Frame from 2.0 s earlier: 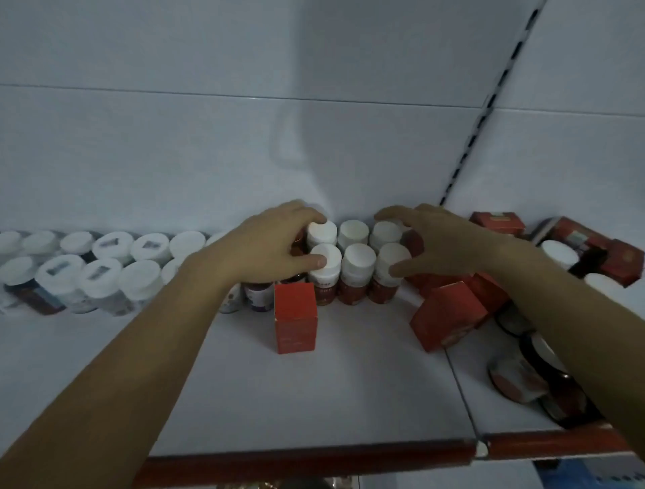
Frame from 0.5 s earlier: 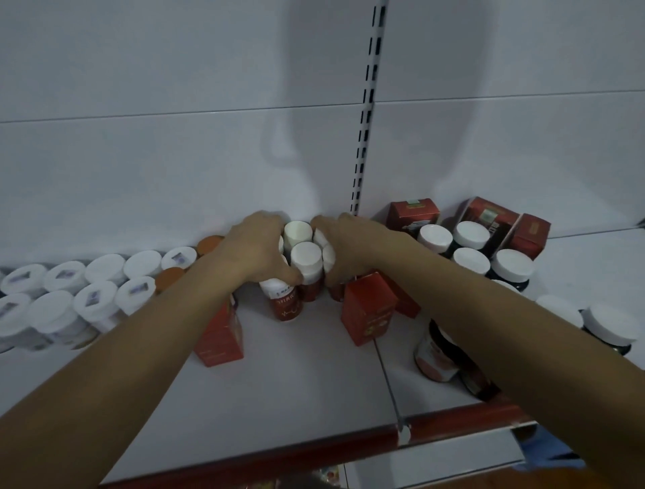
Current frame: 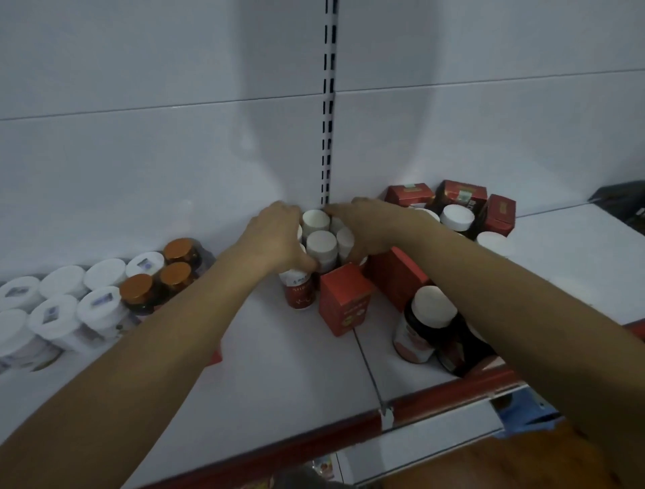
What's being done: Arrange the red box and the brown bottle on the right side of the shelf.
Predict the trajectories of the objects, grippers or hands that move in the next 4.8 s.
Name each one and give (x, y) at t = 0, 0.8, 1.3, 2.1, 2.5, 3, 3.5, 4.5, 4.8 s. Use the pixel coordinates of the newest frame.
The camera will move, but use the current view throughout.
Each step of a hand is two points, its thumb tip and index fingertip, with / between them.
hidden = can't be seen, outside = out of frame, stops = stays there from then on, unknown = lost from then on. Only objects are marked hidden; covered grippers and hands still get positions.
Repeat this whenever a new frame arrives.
orange-red box: (215, 355) (194, 339) (166, 348) (217, 315) (217, 309) (217, 301) (217, 293) stops
orange-red box: (345, 299) (332, 311) (222, 261) (216, 250) (213, 244) stops
orange-red box: (398, 274) (398, 274) (398, 274) (398, 274) (390, 267) (447, 223) (280, 244) hidden hidden
orange-red box: hidden hidden hidden hidden hidden (392, 251) (211, 187) (242, 244) (257, 288)
bunch of small white bottles: (321, 250) (337, 254) stops
small white bottle with red label: (296, 284) (355, 302) stops
left hand: (318, 268)/(300, 236) (191, 357)/(209, 307) (158, 353)/(171, 305) (243, 282)/(245, 253) (336, 257)/(360, 244) (383, 256)/(396, 222) (223, 185)/(197, 147) (250, 242)/(246, 193) (258, 276)/(259, 249)
right hand: (342, 269)/(323, 217) (321, 310)/(315, 270) (227, 261)/(213, 247) (339, 233)/(329, 222) (401, 269)/(419, 241) (435, 203)/(454, 168) (292, 224)/(292, 186) (283, 236)/(280, 212) (365, 219)/(354, 193)

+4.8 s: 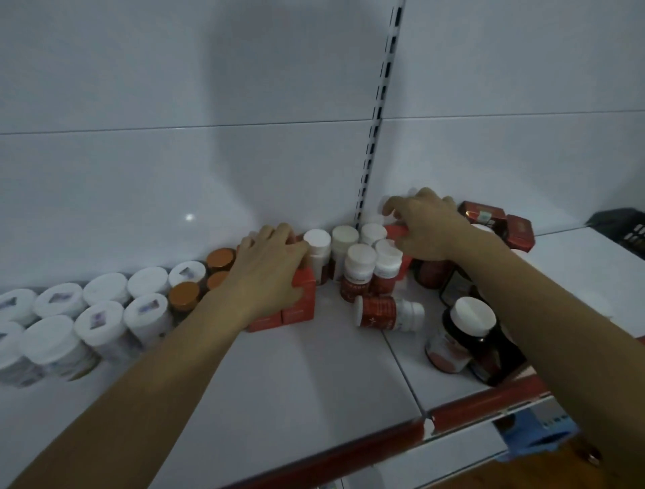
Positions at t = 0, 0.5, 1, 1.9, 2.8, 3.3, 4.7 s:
orange-red box: (400, 247) (397, 250) (394, 177) (322, 250) (331, 261) stops
small white bottle with red label: (389, 314) (389, 314) (389, 314) (389, 314) (389, 314) (402, 316) (366, 276)
small white bottle with red label: (316, 254) (330, 260) (304, 203) (272, 236) (402, 196) (406, 237) (412, 230)
left hand: (301, 286)/(301, 260) (335, 256)/(327, 235) (314, 194)/(301, 160) (277, 225)/(267, 190) (421, 190)/(411, 162) (395, 330)/(409, 297) (382, 272)/(372, 243)
right hand: (399, 235)/(387, 210) (404, 257)/(393, 223) (398, 186)/(399, 137) (329, 249)/(322, 225) (404, 225)/(412, 135) (411, 244)/(403, 217) (421, 215)/(404, 206)

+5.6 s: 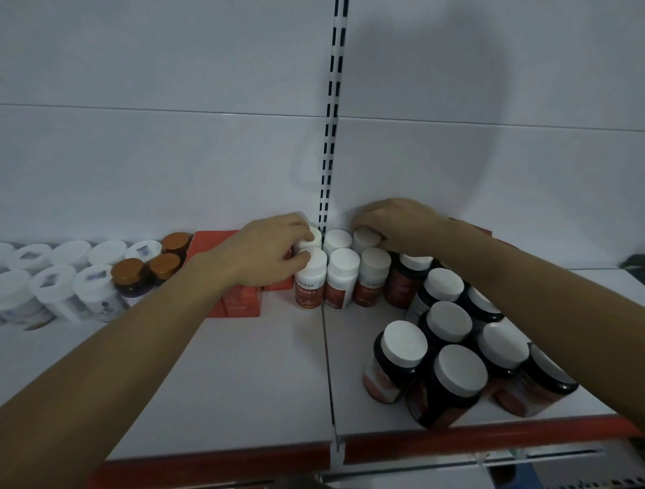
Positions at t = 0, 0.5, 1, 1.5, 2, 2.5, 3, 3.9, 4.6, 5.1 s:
bunch of small white bottles: (341, 267) (339, 268) (338, 268) (349, 265) (323, 261) stops
dark red box with gold trim: (407, 232) (407, 232) (407, 232) (407, 232) (407, 232) (407, 232) (407, 232) (407, 232) (423, 248) (460, 204)
dark red box with gold trim: (471, 228) (471, 228) (471, 228) (471, 228) (471, 228) (471, 228) (471, 228) (471, 228) (464, 237) (515, 203)
dark red box with gold trim: (506, 253) (506, 253) (506, 253) (506, 253) (506, 253) (506, 253) (506, 253) hidden hidden (597, 231)
brown bottle with white cap: (437, 291) (437, 291) (437, 291) (437, 291) (437, 291) (437, 291) (437, 291) (495, 279) (535, 279) (535, 279)
brown bottle with white cap: (394, 361) (394, 361) (394, 361) (394, 361) (394, 361) (415, 335) (497, 307) (515, 312) stops
brown bottle with white cap: (448, 385) (448, 385) (448, 385) (448, 385) (448, 385) (460, 358) (537, 330) (561, 330) stops
brown bottle with white cap: (446, 326) (446, 326) (446, 326) (446, 326) (446, 326) (464, 310) (536, 282) (560, 279) stops
brown bottle with white cap: (498, 354) (498, 354) (498, 354) (498, 354) (498, 354) (547, 346) (590, 339) (623, 313) stops
brown bottle with white cap: (534, 383) (534, 383) (534, 383) (534, 383) (534, 383) (556, 381) (628, 353) outside stops
left hand: (308, 254)/(308, 241) (309, 276)/(317, 253) (323, 277)/(324, 239) (336, 296)/(332, 232) (421, 305)/(415, 274) (486, 392)/(421, 301) (551, 358)/(510, 282) (490, 288)/(485, 255) (429, 237)/(422, 215) (472, 199)/(462, 168)
right hand: (378, 240)/(357, 230) (370, 281)/(362, 254) (369, 278)/(365, 228) (372, 291)/(371, 236) (465, 263)/(455, 254) (475, 323)/(448, 284) (556, 292)/(523, 266) (511, 242)/(497, 220) (493, 241)/(482, 220) (533, 198)/(529, 174)

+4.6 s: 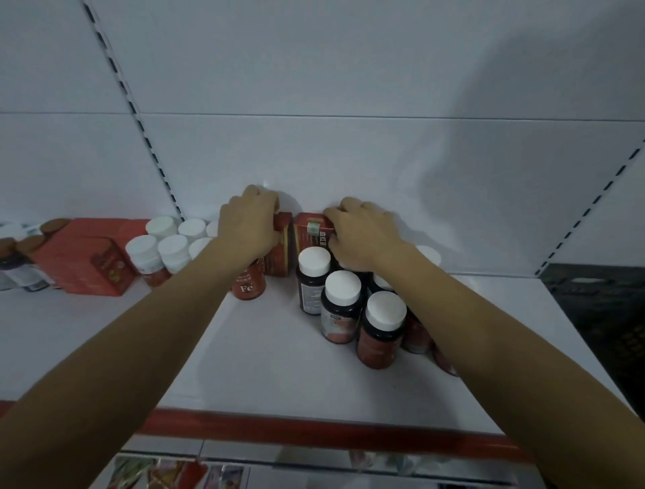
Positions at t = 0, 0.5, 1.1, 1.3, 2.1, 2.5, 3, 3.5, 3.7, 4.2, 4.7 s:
dark red box with gold trim: (277, 242) (279, 197) (470, 202) (467, 259) (472, 244) stops
dark red box with gold trim: (313, 232) (331, 197) (522, 226) (514, 273) (535, 272) stops
dark red box with gold trim: hidden (379, 226) (558, 283) (552, 329) (574, 318) stops
brown Fe bottle with white cap: (248, 279) (248, 279) (248, 279) (248, 279) (248, 279) (238, 279) (237, 276) stops
brown bottle with white cap: (313, 279) (313, 279) (313, 279) (313, 279) (313, 279) (263, 243) (248, 234) stops
brown bottle with white cap: (344, 255) (344, 255) (344, 255) (344, 255) (344, 255) (344, 255) (344, 255) (347, 269) (295, 254) (281, 238) (281, 238)
brown bottle with white cap: (341, 307) (341, 307) (341, 307) (341, 307) (341, 307) (341, 307) (341, 307) (341, 307) (341, 307) (341, 307) (300, 295)
brown bottle with white cap: (387, 278) (387, 278) (387, 278) (387, 278) (387, 278) (387, 278) (387, 278) (387, 278) (387, 278) (387, 278) (369, 287)
left hand: (273, 231)/(271, 209) (282, 192)/(273, 160) (486, 181)/(472, 157) (478, 249)/(478, 227) (277, 224)/(280, 221) (238, 281)/(257, 251) (242, 280)/(253, 238) (243, 288)/(247, 233) (243, 286)/(247, 231) (334, 298)/(352, 265) (303, 279)/(309, 257)
right hand: (331, 236)/(332, 215) (341, 191)/(350, 167) (539, 205)/(564, 200) (524, 258)/(552, 252) (308, 254)/(316, 234) (267, 231)/(269, 219) (309, 242)/(320, 221) (314, 250)/(318, 228) (267, 244)/(284, 222) (387, 247)/(388, 239) (357, 270)/(378, 258)

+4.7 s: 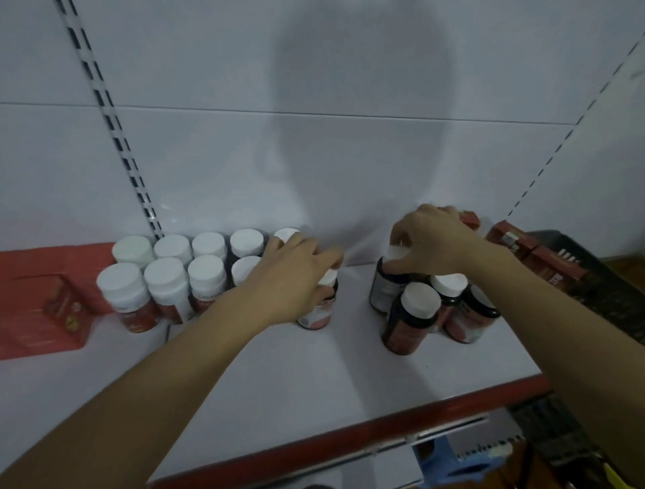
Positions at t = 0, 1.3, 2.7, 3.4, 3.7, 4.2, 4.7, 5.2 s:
dark red box with gold trim: (468, 220) (468, 220) (468, 220) (475, 225) (444, 240) (432, 218) stops
dark red box with gold trim: (511, 240) (511, 240) (511, 240) (511, 240) (511, 240) (498, 259) (477, 257) (471, 231)
brown bottle with white cap: (319, 300) (285, 286) stops
brown bottle with white cap: (411, 318) (367, 281) (365, 269) stops
brown bottle with white cap: (391, 280) (327, 239) stops
brown bottle with white cap: hidden (409, 263) (365, 236) stops
brown bottle with white cap: (446, 297) (446, 297) (375, 291) (370, 284) (366, 296) stops
brown bottle with white cap: (472, 314) (472, 314) (510, 263) (563, 236) stops
left hand: (335, 284)/(336, 260) (384, 277)/(376, 252) (399, 283)/(394, 255) (398, 265)/(405, 244) (408, 252)/(403, 229) (414, 255)/(414, 222) (409, 238)/(427, 219) (464, 239)/(453, 197)
right hand: (383, 267)/(395, 252) (406, 256)/(404, 232) (449, 270)/(448, 244) (466, 233)/(464, 212) (457, 233)/(452, 211) (479, 225)/(484, 198) (470, 248)/(450, 216) (497, 230)/(485, 204)

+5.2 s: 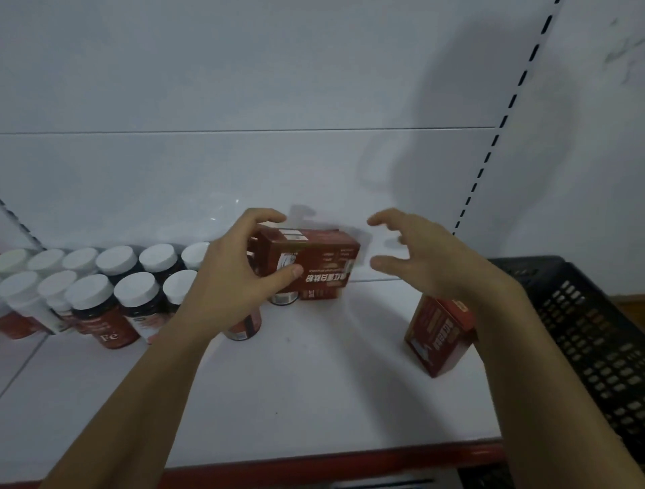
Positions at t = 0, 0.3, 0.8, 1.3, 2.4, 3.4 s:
dark red box with gold trim: (305, 260) (313, 277) (312, 306) (322, 288) (318, 254) (319, 252)
dark red box with gold trim: (440, 333) (439, 332) (400, 289) (391, 289) (327, 297) (322, 295)
left hand: (300, 268)/(285, 219) (322, 271)/(316, 231) (315, 288)/(328, 254) (316, 279)/(328, 256) (304, 283)/(303, 254) (313, 288)/(303, 278)
right hand: (371, 259)/(366, 226) (430, 321)/(425, 289) (403, 277)/(419, 257) (402, 279)/(422, 269) (310, 325)/(330, 274) (315, 324)/(319, 278)

